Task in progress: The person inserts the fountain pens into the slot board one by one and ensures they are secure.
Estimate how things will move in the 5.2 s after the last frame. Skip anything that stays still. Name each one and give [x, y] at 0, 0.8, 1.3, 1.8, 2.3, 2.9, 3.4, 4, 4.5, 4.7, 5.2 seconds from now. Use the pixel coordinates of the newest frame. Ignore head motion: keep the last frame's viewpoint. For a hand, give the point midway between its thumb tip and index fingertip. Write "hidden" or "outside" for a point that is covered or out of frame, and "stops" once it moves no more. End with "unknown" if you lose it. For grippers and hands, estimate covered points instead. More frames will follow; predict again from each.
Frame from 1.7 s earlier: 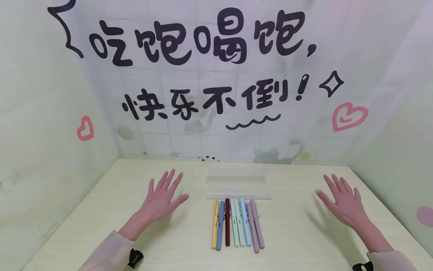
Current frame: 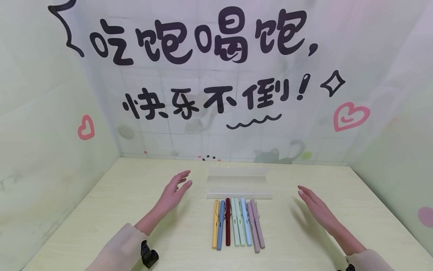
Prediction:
purple fountain pen: [258, 223] [258, 223] [258, 223] [258, 223] [258, 223] [262, 224] [266, 225] [269, 223] [269, 214] [269, 209] [271, 199]
left hand: [185, 175] [193, 177] [197, 174] [201, 168] [202, 166] stops
right hand: [294, 188] [275, 193] [264, 197] [254, 199] [247, 202] [247, 205] [248, 206] [251, 203] [255, 193] [257, 188] [260, 178]

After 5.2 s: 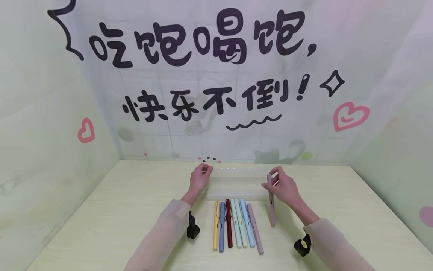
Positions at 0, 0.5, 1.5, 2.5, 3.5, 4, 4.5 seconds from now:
purple fountain pen: [271, 200] [272, 191] [271, 173] [269, 173] stops
right hand: [260, 179] [262, 170] [263, 155] [261, 157] [261, 159] stops

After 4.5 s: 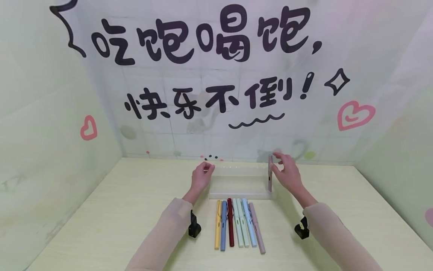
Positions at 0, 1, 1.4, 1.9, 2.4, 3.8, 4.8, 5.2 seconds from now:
purple fountain pen: [257, 227] [257, 227] [257, 227] [257, 227] [257, 229] [262, 231] [262, 212] [263, 203]
right hand: [266, 159] [256, 182] [250, 193] [246, 202] [243, 207] [251, 206] [253, 187] [255, 180]

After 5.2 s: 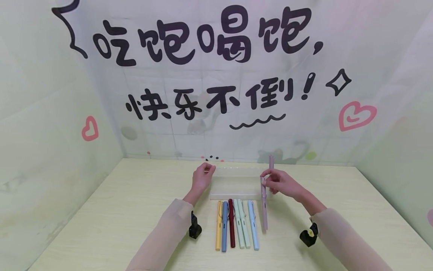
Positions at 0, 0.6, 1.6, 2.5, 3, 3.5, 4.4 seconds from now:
purple fountain pen: [265, 204] [266, 192] [269, 174] [268, 175] stops
right hand: [256, 180] [259, 170] [267, 154] [264, 159] [262, 160] stops

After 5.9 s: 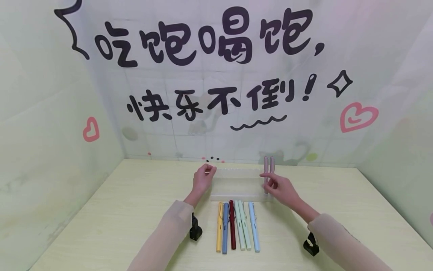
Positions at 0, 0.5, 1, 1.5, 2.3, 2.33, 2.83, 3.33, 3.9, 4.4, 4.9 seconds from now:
light blue fountain pen: [254, 227] [254, 227] [254, 227] [254, 227] [253, 228] [253, 228] [255, 229] [261, 228] [262, 221] [261, 214] [261, 205]
right hand: [255, 181] [253, 189] [250, 199] [246, 205] [241, 208] [241, 208] [242, 209] [243, 208] [246, 199] [246, 191] [249, 183]

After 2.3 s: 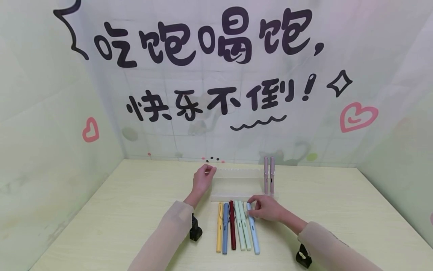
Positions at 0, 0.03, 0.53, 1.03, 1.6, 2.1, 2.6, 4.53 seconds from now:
light blue fountain pen: [253, 228] [253, 228] [255, 229] [261, 229] [262, 221] [261, 214] [261, 205] [263, 174]
right hand: [241, 208] [241, 208] [242, 209] [243, 208] [246, 199] [246, 192] [249, 183] [257, 156]

